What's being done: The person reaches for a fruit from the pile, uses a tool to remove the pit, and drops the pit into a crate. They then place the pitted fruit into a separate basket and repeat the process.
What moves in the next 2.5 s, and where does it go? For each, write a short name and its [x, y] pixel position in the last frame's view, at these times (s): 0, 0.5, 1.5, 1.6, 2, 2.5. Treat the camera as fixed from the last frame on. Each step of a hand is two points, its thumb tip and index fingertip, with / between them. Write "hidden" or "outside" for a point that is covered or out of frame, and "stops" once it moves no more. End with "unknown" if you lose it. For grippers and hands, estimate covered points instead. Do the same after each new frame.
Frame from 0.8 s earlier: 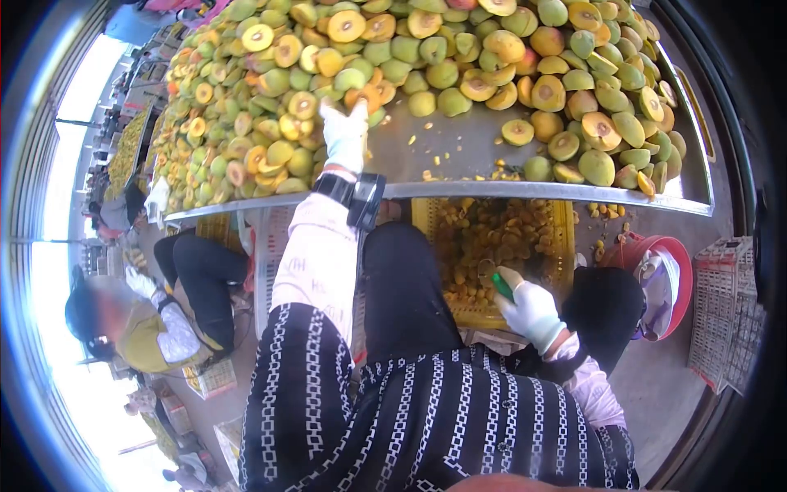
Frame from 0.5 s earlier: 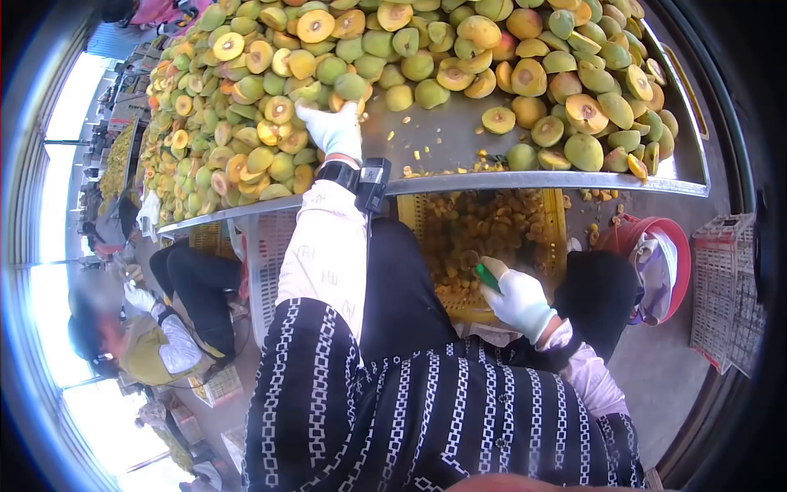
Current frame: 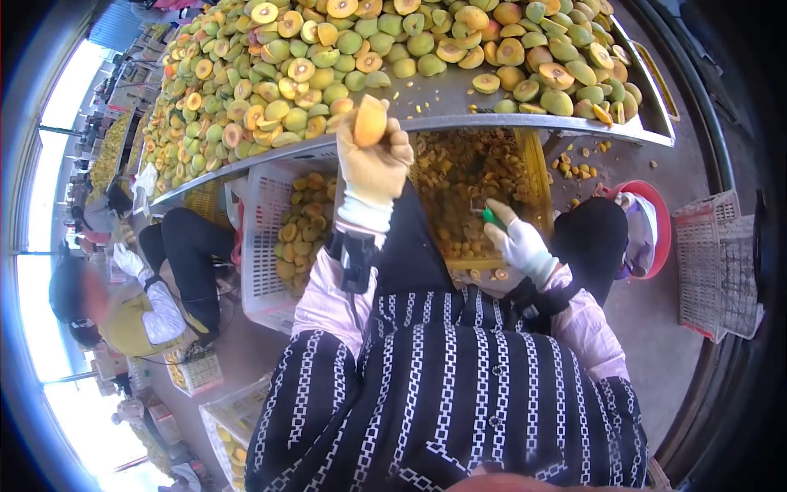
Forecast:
yellow-orange peach half: [370, 121] [456, 229] [455, 218] [448, 216] [418, 218] [420, 224]
green-handled pitting tool: [491, 218] [543, 218] [489, 217] [475, 225] [457, 245] [432, 231]
left hand: [350, 112]/[386, 106] [418, 187]/[475, 197] [430, 201]/[468, 209] [421, 196]/[452, 199] [381, 192]/[428, 183] [381, 198]/[432, 192]
right hand: [488, 232]/[491, 205] [531, 241]/[538, 195] [484, 240]/[484, 204] [474, 242]/[472, 203] [465, 264]/[455, 223] [459, 258]/[437, 221]

